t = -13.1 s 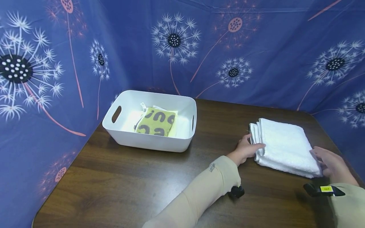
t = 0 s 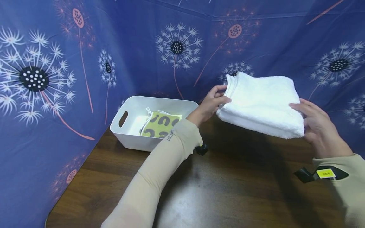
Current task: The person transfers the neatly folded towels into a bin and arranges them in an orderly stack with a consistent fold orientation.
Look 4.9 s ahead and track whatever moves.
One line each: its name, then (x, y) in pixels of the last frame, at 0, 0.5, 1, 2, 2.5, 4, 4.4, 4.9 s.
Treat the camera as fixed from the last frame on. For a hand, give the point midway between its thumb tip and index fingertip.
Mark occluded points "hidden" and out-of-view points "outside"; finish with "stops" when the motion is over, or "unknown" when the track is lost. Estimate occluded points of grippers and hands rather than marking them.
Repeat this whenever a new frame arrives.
folded white towel stack: (262, 104) (259, 103) (256, 102) (245, 100) (239, 99) (218, 98) (213, 97) (204, 96)
left hand: (233, 92) (230, 92) (227, 90) (217, 90) (211, 89) (192, 88) (187, 87) (179, 86)

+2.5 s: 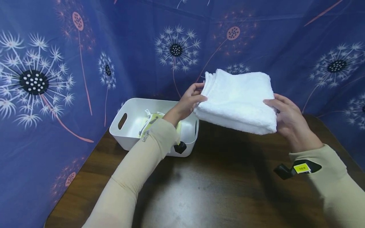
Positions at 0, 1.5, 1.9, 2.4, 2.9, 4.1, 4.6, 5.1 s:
folded white towel stack: (237, 101) (217, 99) (211, 98) (203, 98) (193, 97) (175, 99) (165, 101) (160, 105)
left hand: (209, 90) (190, 89) (185, 89) (178, 88) (169, 88) (151, 90) (141, 93) (136, 99)
right hand: (271, 96) (251, 95) (246, 95) (238, 93) (228, 92) (209, 94) (198, 96) (191, 101)

